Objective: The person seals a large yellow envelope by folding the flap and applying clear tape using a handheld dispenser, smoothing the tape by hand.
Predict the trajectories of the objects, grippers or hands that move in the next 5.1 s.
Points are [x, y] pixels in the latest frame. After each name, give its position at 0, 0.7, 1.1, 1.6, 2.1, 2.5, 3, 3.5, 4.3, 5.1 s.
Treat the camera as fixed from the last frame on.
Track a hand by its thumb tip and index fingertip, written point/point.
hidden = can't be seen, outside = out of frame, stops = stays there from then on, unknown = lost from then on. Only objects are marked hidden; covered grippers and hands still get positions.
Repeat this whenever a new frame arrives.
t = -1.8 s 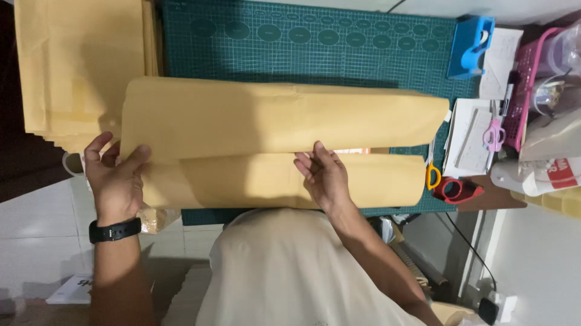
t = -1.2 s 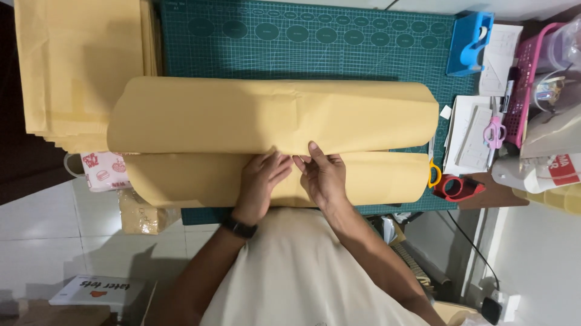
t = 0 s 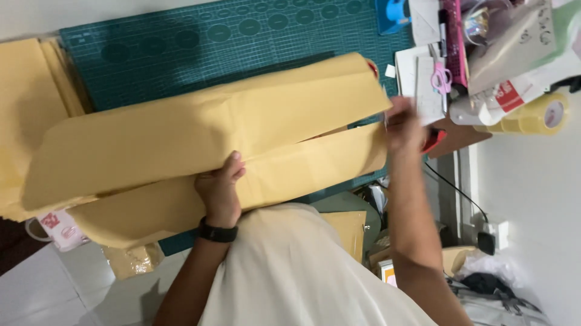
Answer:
large yellow paper envelope package: [218, 149] [230, 149] [232, 155] [231, 156] [230, 155] [228, 153] [224, 148] [235, 155] [220, 151] [222, 146]
left hand: [240, 151]/[233, 160] [186, 164]/[189, 166] [9, 221]/outside [54, 199]/[65, 210] [90, 200]/[61, 206] [39, 220]/[48, 245] [64, 210]/[62, 235] [250, 199]/[255, 177] [236, 176]/[229, 181] [232, 173]/[230, 174]
right hand: [403, 99]/[396, 101] [264, 138]/[256, 158] [269, 138]/[262, 155] [270, 140]/[264, 158] [268, 142]/[262, 160] [266, 144]/[263, 165] [261, 147]/[254, 167] [261, 145]/[254, 168] [254, 152]/[248, 160] [257, 154]/[255, 167]

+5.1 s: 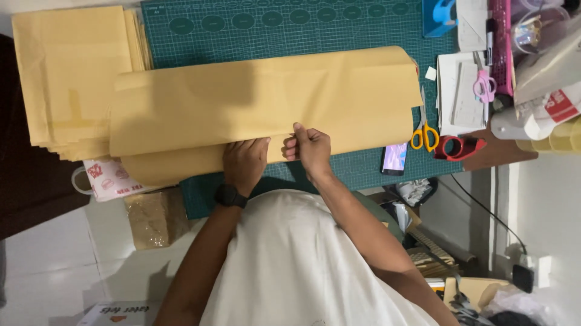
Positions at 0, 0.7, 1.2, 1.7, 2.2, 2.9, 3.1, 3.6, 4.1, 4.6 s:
large yellow paper envelope package: [265, 113] [264, 109] [260, 107] [266, 111] [262, 112] [266, 118] [266, 119] [262, 120] [272, 118] [277, 114]
left hand: [269, 140]/[267, 142] [264, 136]/[255, 146] [265, 122]/[254, 140] [278, 139]/[260, 148] [269, 133]/[255, 145] [256, 144]/[254, 155] [279, 147]/[277, 146] [278, 142]/[280, 138] stops
right hand: [296, 125]/[291, 139] [297, 125]/[292, 138] [302, 120]/[281, 139] [285, 129]/[278, 140] [284, 131]/[277, 140] [285, 131]/[279, 141] [286, 132]/[282, 142] [282, 139]/[278, 143] [387, 160]/[419, 154] [389, 167]/[406, 166]

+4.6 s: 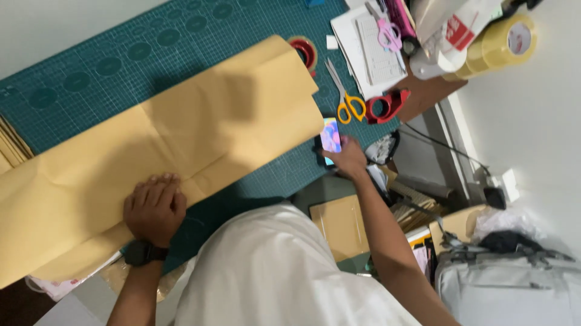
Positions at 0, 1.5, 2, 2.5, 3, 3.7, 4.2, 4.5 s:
large yellow paper envelope package: [159, 158] [153, 152] [152, 151] [154, 151] [148, 151] [149, 162] [154, 160] [146, 162]
black smartphone with lit screen: [330, 140] outside outside outside outside stops
left hand: [177, 187]/[177, 178] [177, 176]/[174, 169] [174, 175]/[173, 170] [179, 178]/[177, 170] [174, 175]/[172, 166] [188, 200]/[181, 182] [191, 181]/[187, 166] [176, 168]/[173, 167]
right hand: [318, 152]/[337, 141] outside outside outside [190, 143]/[175, 124] [180, 167]/[177, 167] [182, 165]/[182, 165] [183, 165]/[185, 165]

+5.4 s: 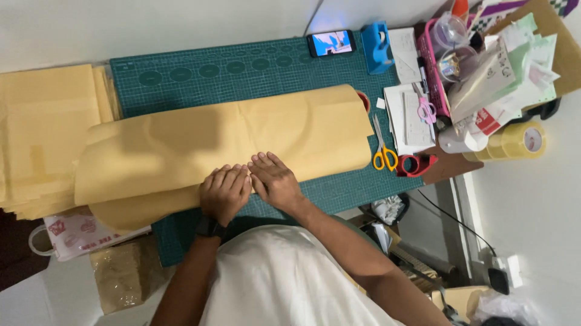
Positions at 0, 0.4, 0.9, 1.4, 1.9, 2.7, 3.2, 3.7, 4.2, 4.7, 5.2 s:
large yellow paper envelope package: [227, 152] [230, 151] [234, 145] [236, 139] [227, 150] [224, 151] [214, 153] [212, 154] [216, 154] [220, 156] [228, 159]
red handheld tape dispenser with clear tape roll: [362, 102] [362, 102] [362, 102] [367, 97] [401, 107] [306, 117] [260, 100] [246, 117] [243, 126] [274, 209] [288, 242]
right hand: [249, 173]/[246, 166] [298, 162]/[296, 152] [385, 116]/[385, 107] [355, 111]/[351, 110] [396, 131]/[394, 114] [315, 116]/[314, 90] [252, 99]/[261, 74] [235, 113]/[248, 99] [234, 131]/[248, 118] [265, 222]/[278, 202] [279, 231]/[282, 229]

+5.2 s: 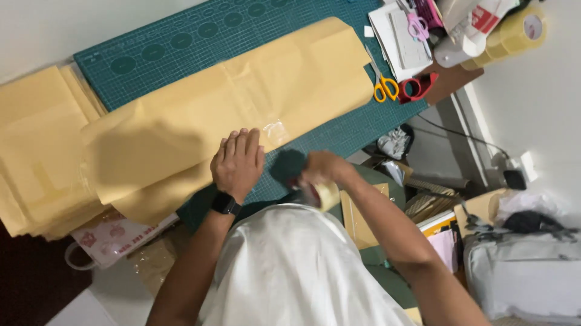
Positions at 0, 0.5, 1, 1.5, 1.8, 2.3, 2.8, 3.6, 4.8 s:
large yellow paper envelope package: [231, 122] [232, 122] [239, 104] [239, 104] [239, 104] [240, 99] [237, 110] [242, 107] [241, 114]
red handheld tape dispenser with clear tape roll: [313, 188] [325, 182] [299, 178] [297, 184] [291, 177] [288, 177] [295, 182] [376, 118] [371, 122]
left hand: [262, 145]/[256, 129] [287, 141]/[268, 128] [283, 137]/[284, 151] [202, 8]/[200, 24] [222, 67]/[218, 72] [265, 66]/[257, 39] [298, 139]/[300, 108] [257, 120]/[253, 88] [100, 197]/[113, 216]
right hand: [302, 181]/[303, 179] [326, 198]/[329, 170] [311, 195]/[312, 164] [300, 202]/[304, 167] [291, 192]/[296, 160] [289, 193]/[293, 162] [287, 177]/[293, 171] [363, 125]/[366, 110] [347, 32]/[358, 50]

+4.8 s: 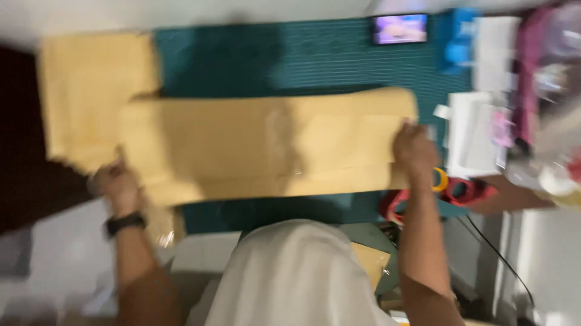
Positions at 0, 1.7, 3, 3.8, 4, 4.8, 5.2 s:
large yellow paper envelope package: [268, 147] [249, 136] [271, 130] [263, 125] [260, 126] [255, 129] [255, 132]
right hand: [408, 120]/[412, 137] [350, 120]/[343, 131] [367, 160]/[369, 159] [354, 139]/[350, 132] [351, 161]/[349, 158] [377, 124]/[401, 105] [358, 111]/[365, 94]

